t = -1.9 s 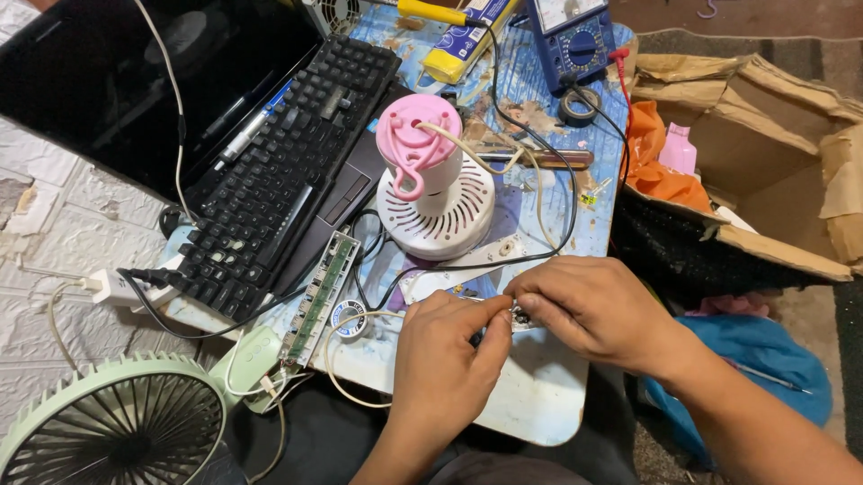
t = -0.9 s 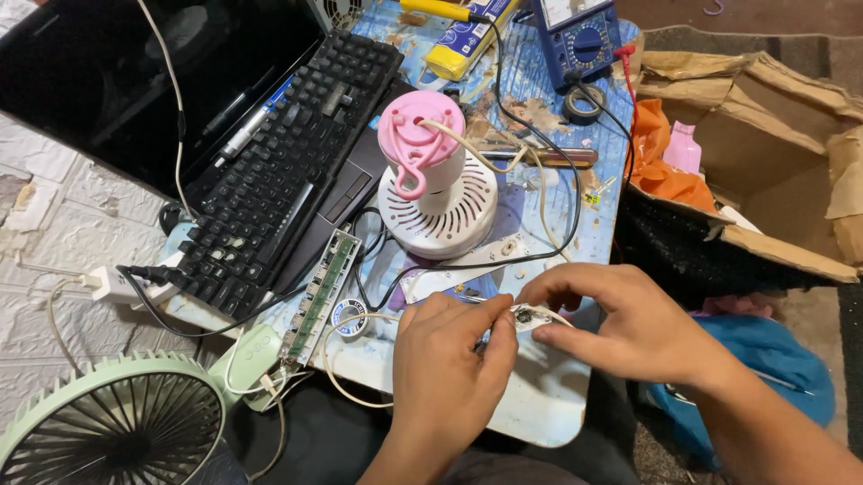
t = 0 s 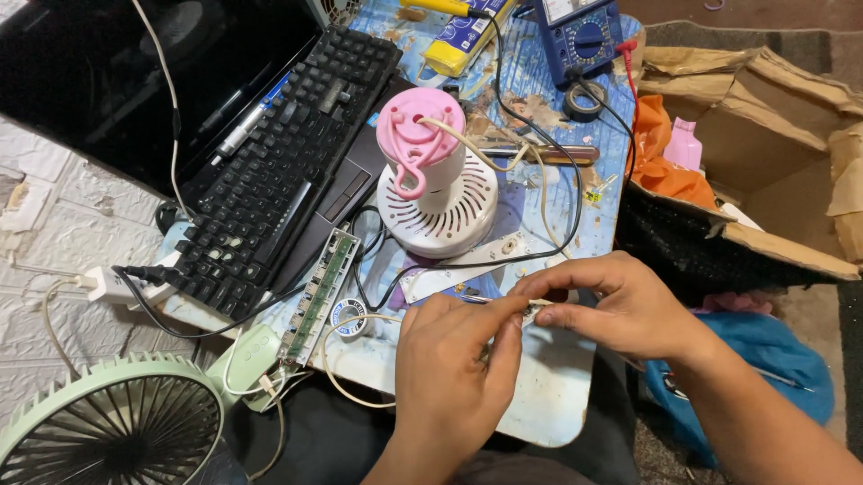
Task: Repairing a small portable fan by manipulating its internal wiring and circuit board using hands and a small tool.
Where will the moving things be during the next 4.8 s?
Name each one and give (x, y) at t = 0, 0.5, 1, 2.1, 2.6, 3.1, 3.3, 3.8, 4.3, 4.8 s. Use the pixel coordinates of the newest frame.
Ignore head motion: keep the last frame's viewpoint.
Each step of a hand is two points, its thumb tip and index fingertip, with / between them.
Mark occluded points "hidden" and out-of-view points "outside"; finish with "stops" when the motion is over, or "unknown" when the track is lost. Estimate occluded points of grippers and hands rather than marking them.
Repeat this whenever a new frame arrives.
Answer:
white inline switch on cream fan cord: (531, 310) (500, 288) (488, 285) (498, 286) (502, 295) (506, 301) (503, 297) (510, 298) stops
pink-handled tweezers: hidden (538, 311) hidden hidden hidden hidden hidden (574, 356) (567, 363) (564, 356)
left hand: (512, 324)/(527, 298) (492, 306)/(497, 284) (493, 304)/(483, 274) (490, 310)/(489, 274) (487, 303)/(491, 265) (508, 318)/(504, 271) (512, 319)/(498, 272) (515, 316)/(499, 272) (516, 315)/(502, 272) (504, 304)/(506, 273)
right hand: (537, 317)/(525, 299) (578, 358)/(574, 344) (513, 320)/(511, 300) (519, 315)/(517, 254) (506, 273)/(490, 259) (504, 277)/(481, 250) (527, 274)/(500, 244) (536, 303)/(515, 296) (531, 310)/(506, 289) (530, 308)/(506, 291)

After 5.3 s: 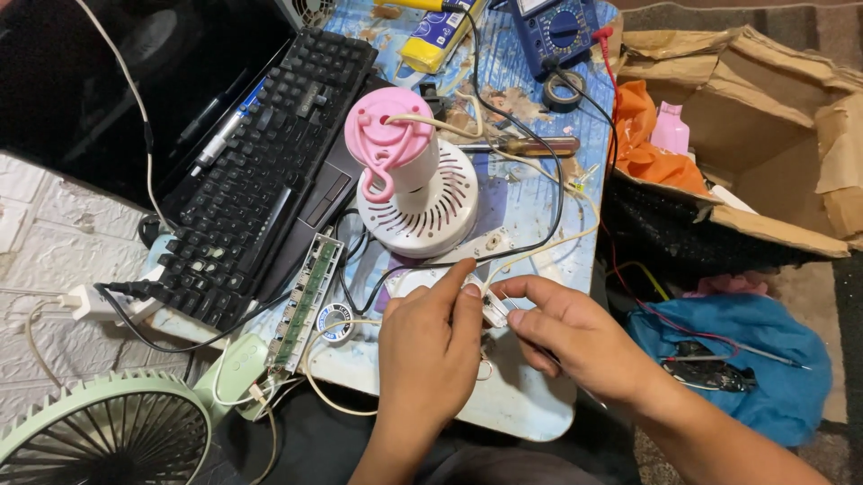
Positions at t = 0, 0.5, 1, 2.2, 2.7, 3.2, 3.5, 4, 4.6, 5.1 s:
white inline switch on cream fan cord: (494, 310) (490, 313) (490, 310) (487, 306) (485, 310) (489, 312) (484, 308) (475, 305) (483, 319) (485, 300)
pink-handled tweezers: (552, 358) (540, 344) (551, 359) (507, 324) (507, 319) (504, 323) (542, 313) (529, 301) hidden hidden
left hand: (469, 289)/(474, 261) (464, 289)/(477, 271) (465, 292)/(473, 273) (465, 292)/(471, 270) (464, 293)/(471, 269) (470, 296)/(474, 272) (460, 290)/(468, 264) (453, 277)/(468, 250) (460, 284)/(473, 246) (457, 303)/(462, 287)
right hand: (511, 315)/(486, 300) (505, 320)/(508, 313) (503, 319)/(512, 324) (503, 329)/(528, 338) (506, 323)/(520, 328) (508, 332)/(527, 339) (522, 323)/(533, 321) (508, 309)/(522, 286) (499, 316)/(480, 295) (508, 306)/(492, 285)

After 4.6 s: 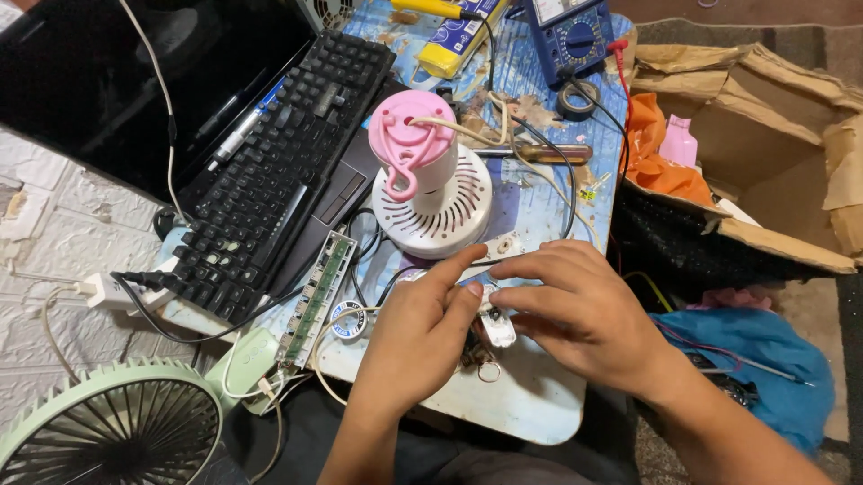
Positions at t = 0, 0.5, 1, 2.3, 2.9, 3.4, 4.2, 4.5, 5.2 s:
white inline switch on cream fan cord: (496, 323) (499, 305) (502, 315) (508, 320) (512, 321) (512, 322) (512, 333) (507, 327) (509, 320)
left hand: (474, 288)/(487, 251) (471, 307)/(476, 291) (483, 305)/(495, 295) (491, 310)/(499, 302) (494, 312)/(501, 301) (494, 315)/(502, 306) (489, 317)/(501, 304) (486, 324)/(497, 310) (493, 325)/(494, 308)
right hand: (512, 321)/(495, 300) (521, 311)/(506, 290) (507, 296)/(499, 282) (518, 298)/(511, 284) (521, 291)/(516, 285) (518, 288)/(517, 289) (528, 327)/(519, 315) (523, 317)/(521, 318) (523, 313)/(527, 311)

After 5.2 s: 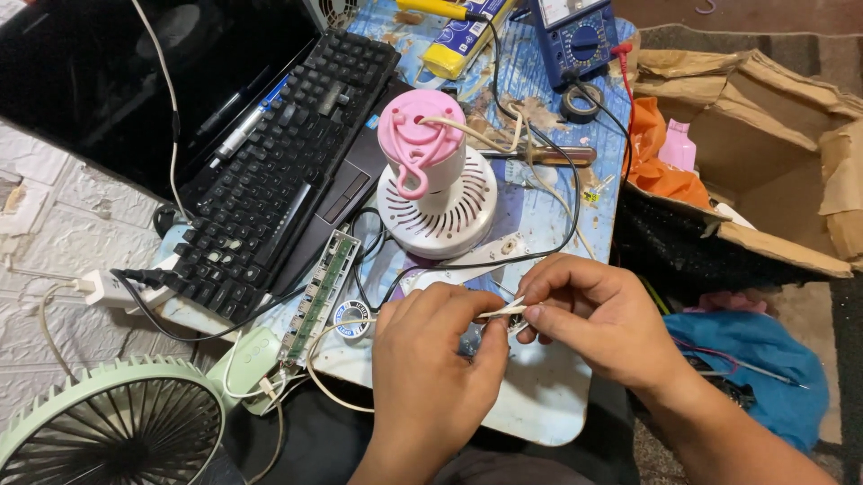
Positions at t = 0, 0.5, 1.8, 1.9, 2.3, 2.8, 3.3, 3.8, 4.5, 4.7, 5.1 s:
left hand: (500, 323)/(501, 306) (499, 328)/(507, 309) (507, 327)/(511, 310) (503, 325)/(508, 309) (500, 303)/(501, 298) (502, 307)/(502, 303) (510, 310)/(507, 308) stops
right hand: (529, 312)/(533, 309) (532, 313)/(527, 312) (534, 304)/(527, 295) (533, 306)/(524, 296) (531, 299)/(524, 291) (532, 294)/(522, 287) (534, 293)/(525, 284) stops

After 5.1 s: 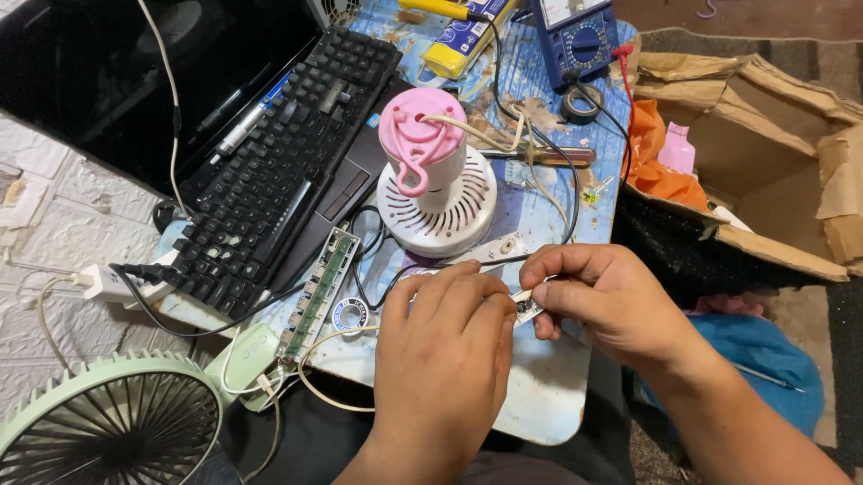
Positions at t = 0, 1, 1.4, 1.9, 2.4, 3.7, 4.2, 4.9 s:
white inline switch on cream fan cord: (525, 309) (520, 307) (521, 306) (517, 308) (518, 305) (520, 301) (521, 304) (512, 291)
left hand: (509, 312)/(510, 307) (505, 316)/(506, 312) (504, 321)/(508, 308) (502, 319)/(508, 304) (481, 325)/(516, 301) (500, 313)/(506, 276) (508, 314)/(509, 279) (490, 304)/(491, 269)
right hand: (533, 295)/(527, 286) (527, 296)/(522, 288) (530, 294)/(524, 286) (531, 295)/(525, 290) (532, 290)/(526, 284) (537, 286)/(533, 281) (537, 288)/(531, 281) (535, 342)/(549, 317)

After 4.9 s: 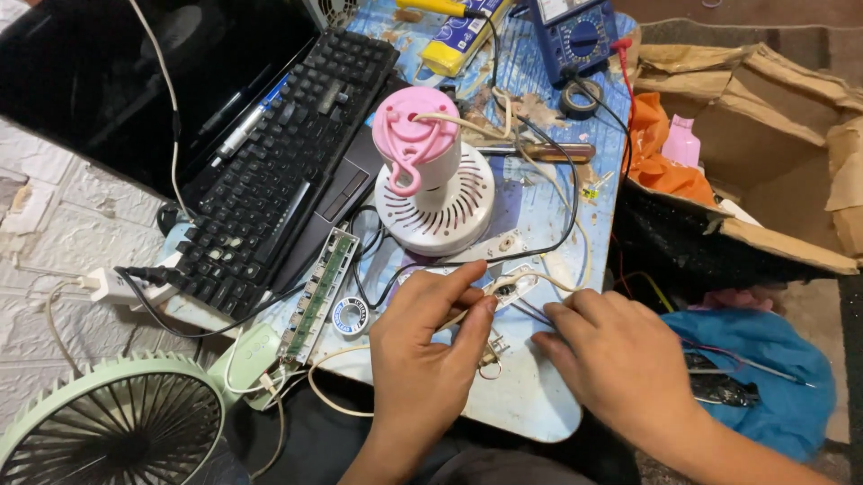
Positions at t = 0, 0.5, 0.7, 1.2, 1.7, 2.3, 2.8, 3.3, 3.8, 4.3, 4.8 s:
white inline switch on cream fan cord: (507, 288) (493, 282) (496, 283) (496, 284) (496, 285) (495, 288) (493, 287) (491, 290) (487, 288) (482, 286) (480, 290)
pink-handled tweezers: (539, 317) (544, 360) (543, 347) (539, 345) (536, 343) (534, 340) (532, 338) (537, 336) (535, 334) (524, 326) (524, 323)
left hand: (485, 302)/(486, 267) (471, 298)/(471, 264) (475, 298)/(474, 266) (478, 299)/(476, 266) (476, 301)/(474, 267) (476, 302)/(469, 262) (476, 306)/(471, 257) (484, 311)/(474, 261) (486, 312)/(468, 257) stops
right hand: (535, 339)/(549, 314) (562, 381)/(540, 357) (559, 375)/(534, 349) (551, 367)/(529, 346) (550, 363)/(529, 340) (546, 365)/(534, 340) (545, 359)/(534, 337) (548, 355)/(537, 332) (550, 351)/(540, 331) (548, 346)/(534, 325) (551, 345)/(534, 322)

